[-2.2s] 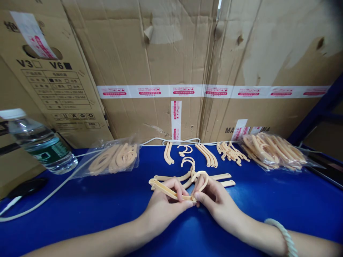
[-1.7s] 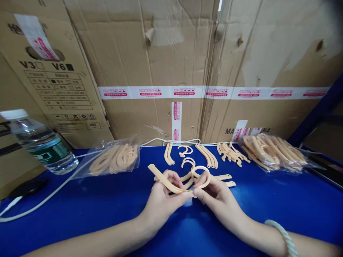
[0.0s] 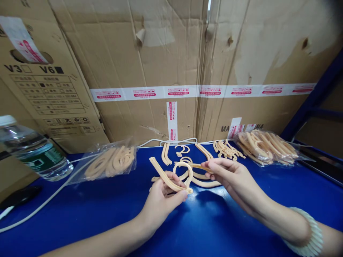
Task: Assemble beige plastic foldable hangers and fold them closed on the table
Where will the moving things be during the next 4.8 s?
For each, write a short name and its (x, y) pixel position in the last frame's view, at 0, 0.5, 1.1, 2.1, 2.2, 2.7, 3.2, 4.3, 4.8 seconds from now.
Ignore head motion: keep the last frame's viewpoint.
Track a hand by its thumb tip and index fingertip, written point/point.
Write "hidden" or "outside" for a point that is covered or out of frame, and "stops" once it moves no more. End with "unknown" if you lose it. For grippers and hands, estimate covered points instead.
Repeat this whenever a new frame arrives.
beige hanger arm: (165, 178) (167, 180) (171, 180) (168, 194) (170, 194) (182, 192) (182, 187) (183, 185) (184, 183)
beige hanger hook: (185, 168) (178, 173) (181, 182) (188, 163) (187, 163) (193, 168) (186, 162) stops
beige hanger arm: (197, 166) (203, 165) (200, 172) (211, 185) (210, 188) (214, 191) (206, 187) (209, 184) (209, 182)
left hand: (191, 193)/(179, 184) (191, 196)/(178, 181) (193, 204)/(183, 192) (154, 161)/(150, 164) (160, 165)/(156, 169) (180, 191)/(185, 187) (177, 187)/(183, 188) (176, 187)/(184, 187) (174, 186)/(184, 185)
right hand: (209, 163)/(205, 165) (198, 186)/(198, 180) (193, 197)/(201, 194) (226, 180)/(229, 181) (228, 184)/(229, 184) (229, 193)/(221, 182) (216, 185)/(210, 179) (225, 181)/(227, 183) (227, 177)/(227, 177)

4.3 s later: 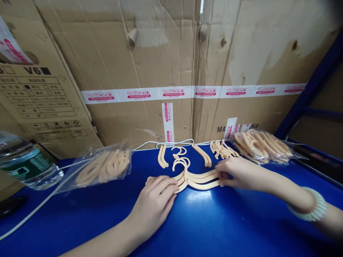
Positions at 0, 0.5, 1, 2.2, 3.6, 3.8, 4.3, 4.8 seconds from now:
beige hanger arm: (180, 188) (181, 187) (181, 187) (164, 192) stops
left hand: (173, 191)/(181, 191) (170, 191)/(180, 189) (171, 190)/(179, 192) (176, 231)/(178, 232) (176, 232)/(178, 233) (176, 233)/(178, 232) (178, 234)/(181, 236) (164, 169)/(168, 170)
right hand: (223, 183)/(225, 184) (225, 178)/(224, 179) (227, 187)/(226, 188) (209, 242)/(208, 236) (211, 241)/(210, 236) (210, 241)/(210, 237) (210, 241)/(210, 236) (183, 154)/(184, 153)

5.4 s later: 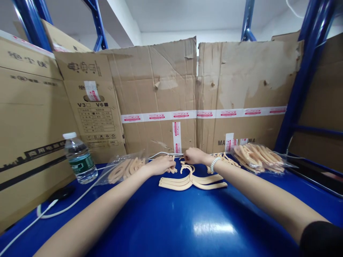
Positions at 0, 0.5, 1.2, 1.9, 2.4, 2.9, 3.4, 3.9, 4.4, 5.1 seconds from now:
beige hanger arm: (169, 163) (163, 155) (180, 171) (175, 192) (176, 198) (175, 189) (173, 188) (171, 186) (170, 187) (170, 189)
beige hanger hook: (183, 158) (194, 151) (195, 165) (197, 174) (199, 178) (200, 179) (192, 178) (187, 174) (188, 174) (181, 186)
beige hanger arm: (208, 163) (208, 163) (208, 163) (208, 163) (208, 163) (208, 163) (208, 163) (205, 161) (200, 156) (202, 174)
left hand: (175, 172)/(176, 167) (171, 162)/(175, 164) (188, 181)/(179, 164) (191, 195)/(181, 199) (194, 200)/(182, 205) (194, 198)/(184, 189) (198, 201)/(187, 195) (194, 194)/(187, 193) (193, 195)/(190, 193) (194, 199)/(188, 196)
right hand: (184, 161)/(183, 157) (194, 147)/(197, 151) (194, 179)/(200, 174) (195, 188)/(195, 192) (195, 192)/(197, 196) (193, 193)/(198, 196) (192, 184)/(194, 190) (208, 172)/(205, 173) (211, 155)/(206, 156) (196, 192)/(195, 183)

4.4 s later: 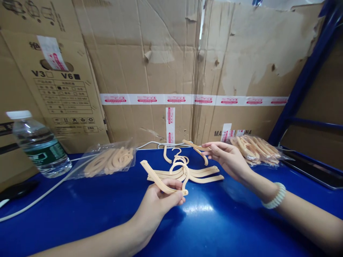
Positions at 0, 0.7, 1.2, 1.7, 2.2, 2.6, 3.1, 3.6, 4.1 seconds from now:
beige hanger arm: (159, 183) (159, 186) (161, 191) (163, 185) (151, 166) (166, 170) (170, 172) (169, 169) (169, 169)
beige hanger hook: (182, 167) (173, 182) (175, 181) (177, 181) (172, 153) (189, 150) (182, 159) (181, 157) (180, 156)
beige hanger arm: (196, 147) (199, 168) (196, 173) (200, 176) (201, 174) (207, 172) (202, 172) (199, 168) (198, 167)
left hand: (187, 193)/(183, 189) (189, 198)/(181, 194) (191, 205)/(186, 202) (189, 205)/(181, 199) (178, 175)/(170, 173) (161, 169)/(157, 165) (158, 183)/(155, 188) (157, 180)/(155, 183) (157, 182)/(160, 180)
right hand: (210, 145)/(203, 147) (192, 191)/(190, 178) (191, 195)/(188, 184) (189, 204)/(193, 197) (204, 177)/(206, 173) (217, 171)/(217, 172) (215, 182)/(215, 182) (214, 175)/(209, 173) (213, 177)/(205, 175)

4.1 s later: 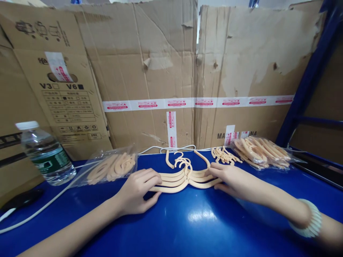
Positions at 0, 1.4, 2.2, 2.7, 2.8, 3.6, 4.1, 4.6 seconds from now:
left hand: (159, 189)/(162, 187) (151, 184)/(155, 192) (151, 182)/(156, 185) (151, 182)/(155, 186) (149, 182)/(155, 186) (152, 181)/(157, 185) (163, 167)/(166, 165) (171, 166)/(172, 163)
right hand: (218, 183)/(209, 181) (202, 211)/(196, 221) (202, 211)/(196, 220) (202, 212)/(197, 221) (202, 212)/(198, 222) (203, 213)/(196, 221) (181, 154)/(180, 153) (175, 159)/(173, 156)

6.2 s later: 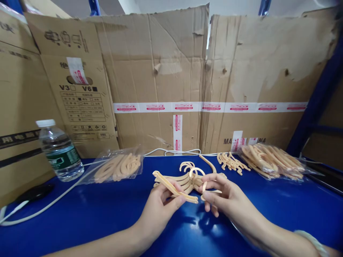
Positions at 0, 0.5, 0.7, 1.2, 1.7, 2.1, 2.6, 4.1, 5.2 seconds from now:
beige hanger arm: (174, 189) (172, 190) (172, 192) (175, 202) (176, 204) (179, 192) (179, 189) (170, 186) (173, 189)
beige hanger hook: (199, 177) (215, 175) (209, 174) (205, 178) (209, 183) (204, 188) (192, 182) (192, 180) (191, 184)
beige hanger arm: (210, 163) (210, 163) (210, 163) (210, 163) (210, 163) (210, 163) (209, 163) (210, 162) (213, 186)
left hand: (186, 197)/(179, 193) (185, 196)/(180, 196) (186, 198)/(181, 196) (189, 204)/(189, 213) (195, 209)/(191, 212) (196, 208)/(188, 192) (198, 210)/(188, 195) (195, 203)/(185, 195) (200, 217)/(187, 207)
right hand: (200, 194)/(202, 181) (204, 191)/(206, 190) (202, 190)/(201, 192) (200, 198)/(201, 200) (198, 199)/(203, 201) (195, 212)/(200, 209) (219, 165)/(210, 170) (207, 179)/(204, 173) (195, 220)/(199, 212)

